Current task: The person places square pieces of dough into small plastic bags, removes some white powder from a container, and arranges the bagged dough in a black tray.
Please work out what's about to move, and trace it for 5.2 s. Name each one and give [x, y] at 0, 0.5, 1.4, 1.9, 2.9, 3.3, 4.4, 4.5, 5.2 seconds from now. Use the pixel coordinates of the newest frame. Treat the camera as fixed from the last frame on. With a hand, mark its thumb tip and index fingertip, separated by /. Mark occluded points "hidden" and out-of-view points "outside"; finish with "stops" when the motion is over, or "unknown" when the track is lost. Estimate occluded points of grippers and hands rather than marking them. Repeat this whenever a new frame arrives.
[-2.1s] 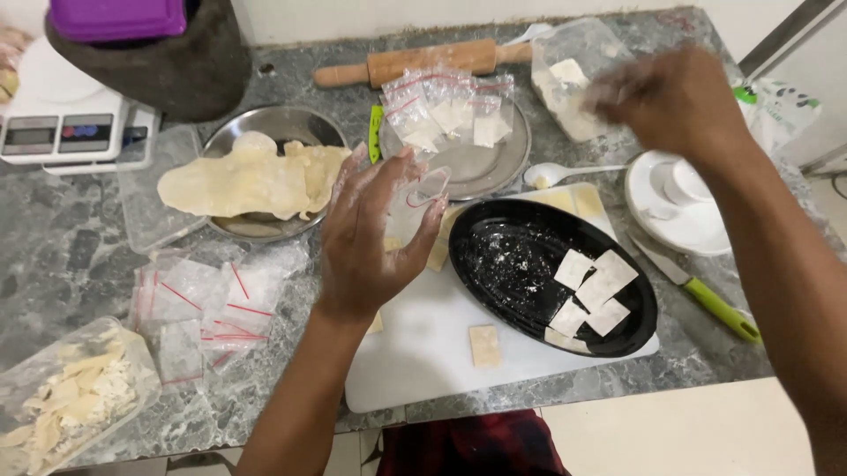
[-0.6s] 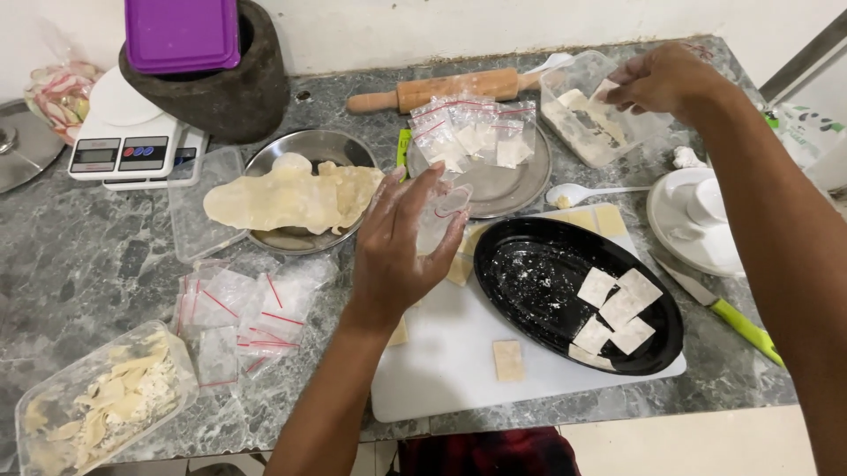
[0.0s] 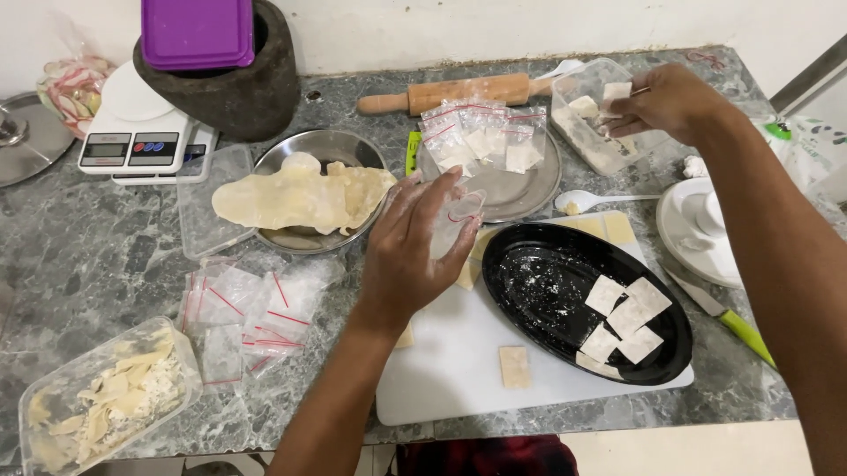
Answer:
small clear zip bag with red stripe: [457, 221] [459, 221] [479, 230] [482, 228] [501, 236] [502, 244] [504, 130] [492, 150] [483, 139]
floured dough square: [617, 93] [630, 99] [527, 212] [506, 219] hidden hidden [511, 154] [495, 169] [485, 156]
left hand: [477, 224]/[456, 179] [481, 228]/[456, 177] [511, 259]/[487, 196] [508, 249]/[483, 195] [529, 257]/[517, 195] [530, 261]/[519, 198] [439, 203]/[387, 159] [445, 206]/[403, 161] [475, 208]/[463, 169]
right hand: [606, 110]/[611, 111] [626, 95]/[626, 110] [537, 211]/[536, 203] [520, 225]/[522, 225] [524, 230]/[518, 219] [524, 245]/[520, 237] [525, 108]/[519, 113] [509, 120]/[520, 132] [580, 186]/[584, 168]

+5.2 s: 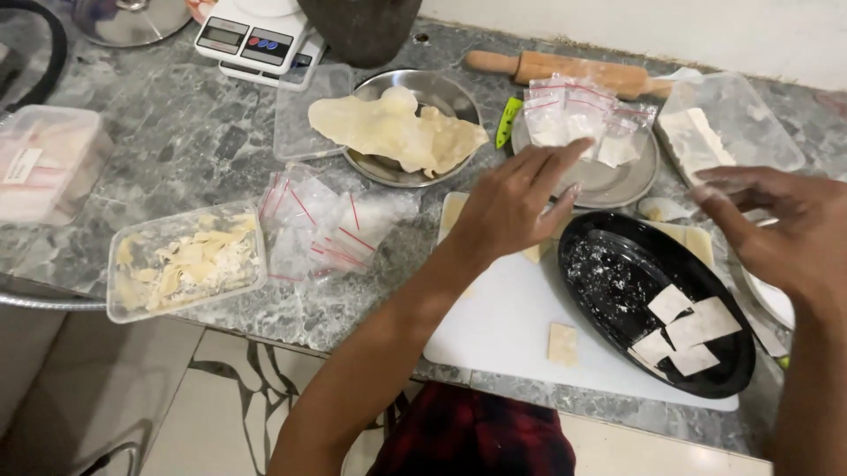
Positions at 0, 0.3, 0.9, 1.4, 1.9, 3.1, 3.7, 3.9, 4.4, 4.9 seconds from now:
small clear zip bag with red stripe: hidden hidden [393, 216] [406, 186] [642, 249] [672, 233] [671, 240] [672, 238] [663, 239] [650, 237]
left hand: [575, 186]/[587, 141] [482, 178]/[482, 137] [356, 227]/[394, 203] [380, 201]/[401, 150] [648, 228]/[626, 170] [694, 269]/[646, 190] [693, 271]/[676, 199] [690, 270]/[680, 202] [672, 267]/[667, 210] [657, 269]/[652, 206]
right hand: [693, 191]/[701, 174] [732, 193]/[741, 186] [723, 198]/[726, 195] [725, 204]/[720, 201] [648, 291]/[680, 246] [675, 262]/[684, 258] [671, 272]/[676, 264] [668, 274]/[680, 261] [684, 270]/[680, 256] [673, 258]/[677, 260]

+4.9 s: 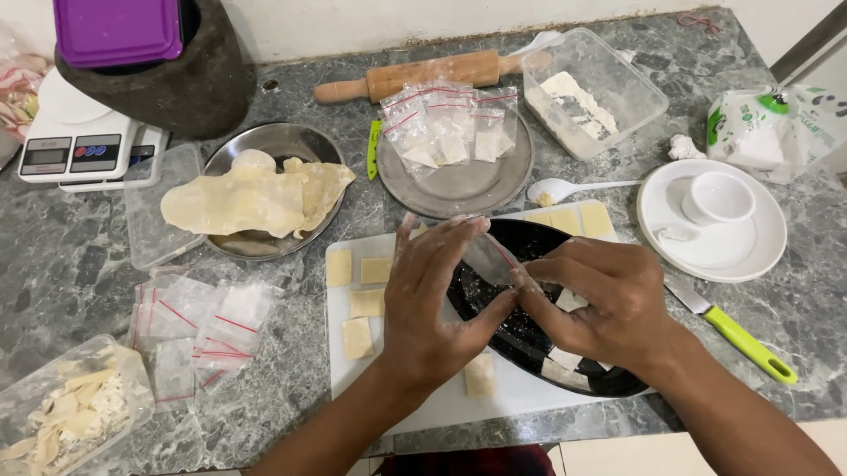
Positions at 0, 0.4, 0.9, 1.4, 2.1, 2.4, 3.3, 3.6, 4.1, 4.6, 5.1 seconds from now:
small clear zip bag with red stripe: [491, 259] [491, 265] [501, 281] [500, 278] [496, 273] [499, 275] [495, 279] [512, 281] [503, 289] [515, 251] [499, 250]
left hand: [517, 285]/[479, 228] [522, 290]/[487, 232] [530, 308]/[499, 242] [527, 304]/[499, 245] [520, 299]/[494, 239] [521, 298]/[496, 245] [526, 316]/[484, 232] [488, 278]/[464, 225] [485, 279]/[468, 229] [503, 287]/[489, 228] [514, 288]/[478, 219]
right hand: [514, 279]/[523, 278] [515, 287]/[516, 280] [533, 275]/[523, 277] [534, 273]/[524, 268] [531, 278]/[524, 260] [528, 279]/[523, 262] [525, 266]/[517, 259] [531, 255]/[528, 251] [536, 269]/[518, 248] [547, 258]/[544, 213] [521, 277]/[529, 216]

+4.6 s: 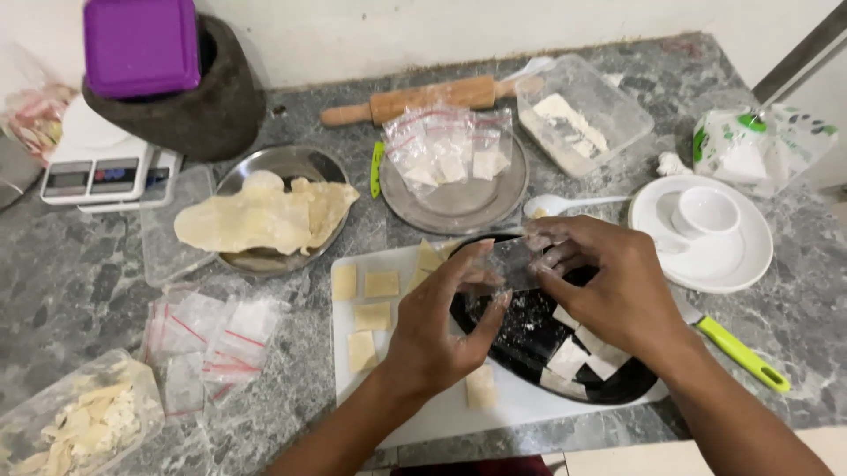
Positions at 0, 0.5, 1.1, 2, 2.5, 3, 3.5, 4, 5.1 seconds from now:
small clear zip bag with red stripe: [510, 263] [495, 263] [512, 275] [505, 272] [505, 275] [507, 273] [501, 283] [487, 287] [493, 280]
left hand: [499, 298]/[484, 242] [509, 298]/[474, 234] [506, 292]/[489, 248] [501, 293]/[489, 257] [497, 300]/[487, 254] [506, 299]/[485, 246] [506, 305]/[468, 231] [493, 309]/[464, 240] [516, 336]/[516, 289]
right hand: [540, 270]/[536, 228] [516, 288]/[522, 231] [518, 279]/[514, 235] [512, 286]/[510, 239] [508, 293]/[506, 245] [509, 297]/[505, 238] [511, 305]/[501, 248] [528, 291]/[519, 243] [523, 322]/[492, 283]

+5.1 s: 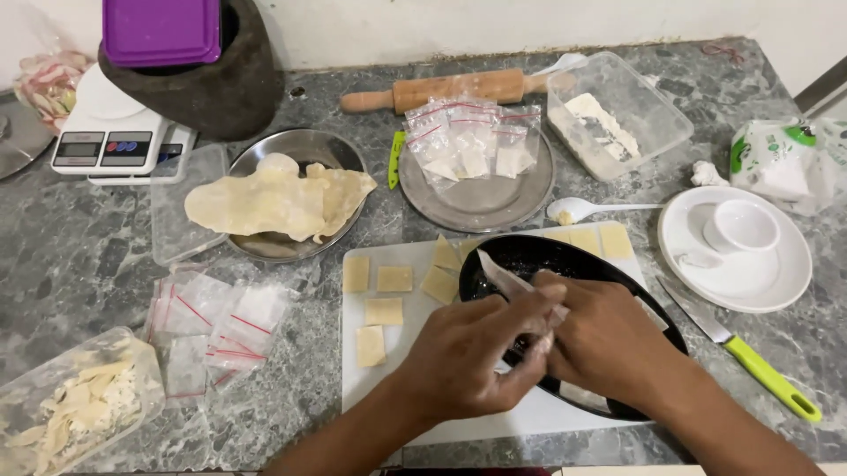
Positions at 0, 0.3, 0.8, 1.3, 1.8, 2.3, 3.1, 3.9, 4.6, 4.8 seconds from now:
small clear zip bag with red stripe: [516, 286] [536, 300] [524, 302] [520, 278] [523, 288] [472, 248] [483, 253] [484, 255] [469, 249] [468, 244]
floured dough square: [596, 315] [596, 315] [596, 315] [596, 315] [596, 315] [596, 315] [576, 316] [498, 258] [459, 257] [450, 257]
left hand: [539, 346]/[547, 299] [499, 276]/[499, 246] [517, 283]/[507, 298] [536, 320]/[516, 239] [535, 299]/[524, 256] [495, 273]/[459, 217] [501, 288]/[479, 227] [503, 287]/[477, 233] [497, 285]/[452, 213] [479, 276]/[434, 185]
right hand: [543, 331]/[513, 287] [528, 323]/[501, 304] [515, 360]/[487, 339] [516, 369]/[503, 279] [514, 375]/[508, 286] [612, 309]/[568, 288] [585, 310]/[576, 310] [493, 254]/[501, 243] [484, 266]/[474, 259] [493, 255]/[486, 237]

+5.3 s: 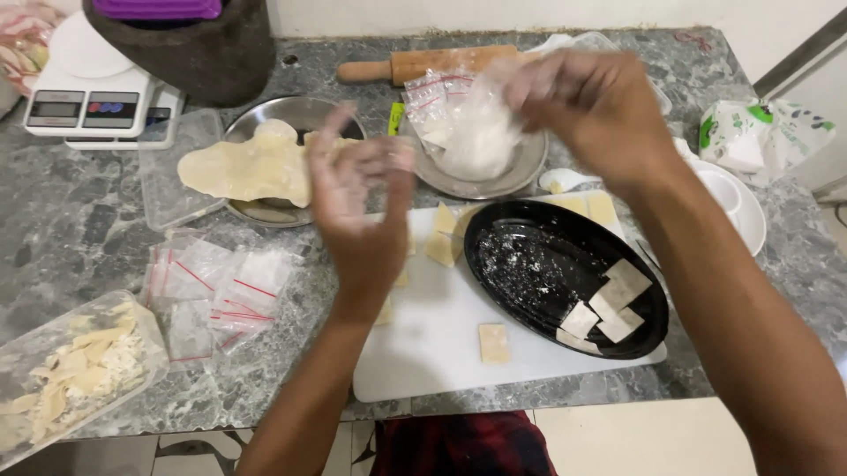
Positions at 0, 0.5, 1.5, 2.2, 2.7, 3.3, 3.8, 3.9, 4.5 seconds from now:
floured dough square: [479, 149] [477, 133] [477, 133] [477, 133] [477, 133] [477, 133] hidden hidden hidden
small clear zip bag with red stripe: hidden hidden [264, 270] [278, 271] [288, 269] [294, 259] [537, 170] [547, 178] [572, 213]
left hand: [405, 160]/[352, 113] [388, 157]/[363, 128] [263, 277]/[258, 257] [265, 310]/[275, 255] [281, 295]/[282, 249] [282, 279]/[280, 220] [524, 195]/[486, 129] [541, 204]/[500, 131] [547, 252]/[577, 208]
right hand: [519, 102]/[511, 97] [504, 73]/[507, 32] [654, 119]/[649, 107] [637, 128]/[634, 119] [635, 131]/[633, 125] [615, 134]/[611, 131] [567, 232]/[548, 198] [576, 209]/[568, 199] [558, 226]/[557, 162]

